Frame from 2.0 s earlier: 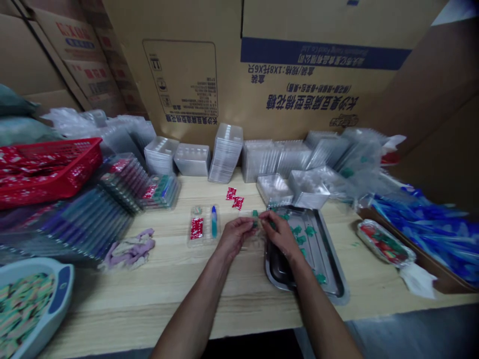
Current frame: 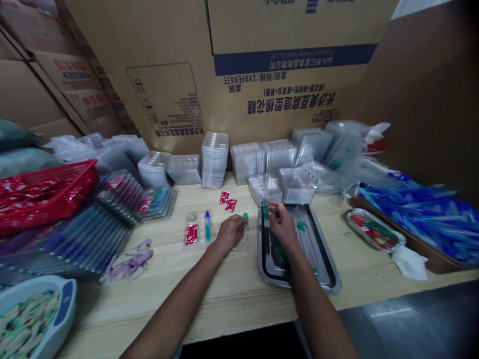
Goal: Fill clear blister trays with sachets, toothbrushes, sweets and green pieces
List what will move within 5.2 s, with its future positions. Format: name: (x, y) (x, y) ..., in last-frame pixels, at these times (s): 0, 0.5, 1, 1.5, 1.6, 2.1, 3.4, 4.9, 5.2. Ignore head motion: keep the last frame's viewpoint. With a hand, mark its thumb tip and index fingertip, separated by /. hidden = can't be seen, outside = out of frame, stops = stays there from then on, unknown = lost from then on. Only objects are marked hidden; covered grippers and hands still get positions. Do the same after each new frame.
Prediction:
green jelly piece: hidden (263, 215) (262, 213) (259, 216) (260, 215) (236, 204) hidden hidden hidden
left hand: (244, 227)/(249, 224) (263, 208)/(261, 211) (262, 212)/(261, 210) (258, 216)/(258, 214) (259, 216)/(259, 214) (236, 203)/(237, 200) (238, 220)/(238, 217) (255, 213)/(255, 210) (255, 215)/(254, 212)
right hand: (271, 212)/(269, 203) (261, 217)/(257, 206) (262, 214)/(262, 211) (261, 215)/(263, 218) (260, 215)/(263, 219) (279, 211)/(277, 213) (275, 213)/(268, 210) (271, 219)/(262, 213) (267, 219)/(257, 218)

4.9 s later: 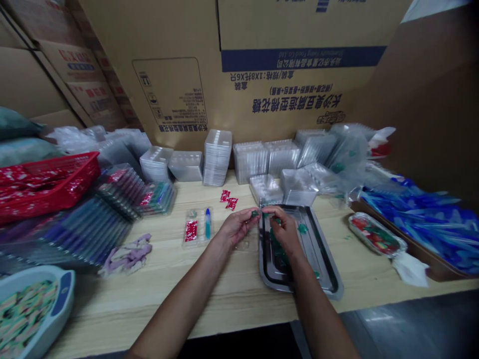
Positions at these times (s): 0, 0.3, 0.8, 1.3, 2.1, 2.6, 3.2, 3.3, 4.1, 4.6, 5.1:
green jelly piece: (254, 213) (255, 215) (259, 217) (250, 218) (246, 230) (244, 237) stops
green jelly piece: hidden hidden hidden hidden hidden hidden (257, 209) (257, 209) (247, 216) hidden hidden
left hand: (255, 213)/(256, 210) (255, 215)/(254, 211) (260, 220)/(257, 212) (252, 221)/(251, 215) (244, 238)/(252, 240) (253, 215)/(252, 212) (257, 210)/(255, 204) (258, 211)/(255, 205) (248, 217)/(245, 214) (245, 245)/(252, 248) (246, 248)/(249, 251)
right hand: (272, 219)/(263, 213) (268, 219)/(258, 217) (267, 222)/(259, 221) (268, 219)/(262, 216) (280, 220)/(272, 214) (270, 224)/(261, 210) (265, 224)/(256, 209) (265, 224)/(257, 210) (275, 219)/(269, 220) (279, 219)/(274, 217) (278, 220)/(274, 218)

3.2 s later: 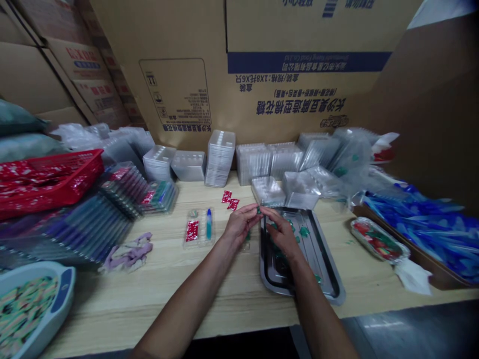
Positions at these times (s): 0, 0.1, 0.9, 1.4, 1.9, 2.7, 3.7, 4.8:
green jelly piece: (259, 210) (260, 211) (250, 217) hidden hidden (246, 245) stops
left hand: (259, 212)/(258, 206) (260, 213)/(258, 207) (251, 219)/(247, 216) (246, 247)/(254, 250) (247, 250)/(250, 252) (222, 248)/(226, 229) (275, 246)/(274, 231) (290, 227)/(290, 221)
right hand: (267, 226)/(258, 211) (268, 226)/(259, 212) (277, 222)/(272, 223) (281, 221)/(276, 219) (280, 222)/(276, 221) (282, 218)/(280, 216) (321, 250)/(311, 230) (299, 251)/(291, 224)

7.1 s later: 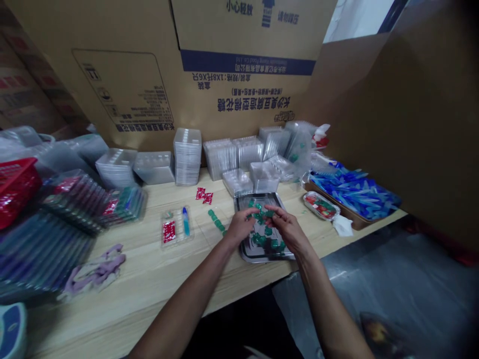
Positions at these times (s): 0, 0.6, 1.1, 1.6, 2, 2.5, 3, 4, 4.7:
left hand: (256, 219)/(262, 212) (254, 210)/(256, 207) (264, 228)/(269, 228) (263, 212)/(260, 212) (259, 214)/(257, 213) (253, 211)/(250, 209) (252, 208)/(255, 210) (252, 204)/(252, 206) (248, 207)/(248, 206)
right hand: (270, 216)/(265, 207) (273, 212)/(270, 204) (321, 187)/(317, 188) (324, 196)/(320, 197) (325, 201)/(318, 196) (306, 214)/(303, 206) (321, 203)/(321, 194) unknown

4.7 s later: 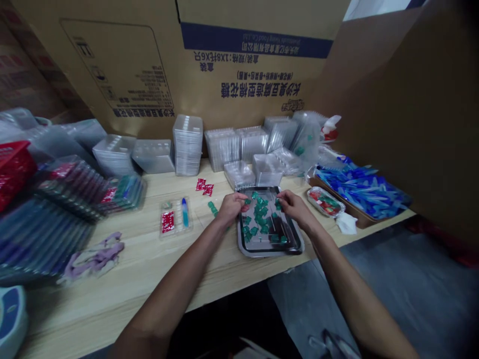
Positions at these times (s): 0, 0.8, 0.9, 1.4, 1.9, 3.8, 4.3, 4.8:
left hand: (249, 200)/(249, 200) (265, 205)/(267, 201) (257, 207)/(261, 206) (254, 218)/(261, 214) (253, 208)/(252, 206) (246, 215)/(248, 209) (242, 215)/(240, 210) (249, 224)/(255, 217)
right hand: (276, 202)/(276, 200) (272, 201)/(272, 203) (274, 201)/(272, 202) (281, 226)/(275, 221) (271, 228)/(262, 217) (284, 204)/(279, 198) (261, 212)/(256, 203) (276, 207)/(272, 206)

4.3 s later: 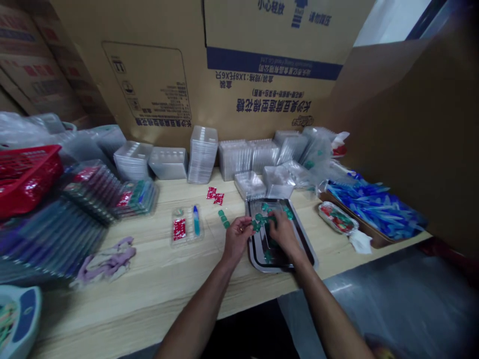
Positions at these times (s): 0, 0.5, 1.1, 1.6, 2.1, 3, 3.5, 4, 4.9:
left hand: (255, 225)/(252, 220) (262, 236)/(268, 229) (261, 238)/(266, 240) (270, 248)/(269, 252) (255, 230)/(260, 222) (257, 215)/(253, 210) (263, 222)/(263, 215) (264, 220)/(262, 214) (253, 220)/(261, 215)
right hand: (272, 223)/(267, 214) (289, 220)/(283, 218) (271, 225)/(261, 218) (284, 218)/(284, 204) (264, 220)/(261, 213) (271, 215)/(267, 212) (273, 214)/(271, 209) (263, 219)/(265, 221) (263, 219)/(261, 220)

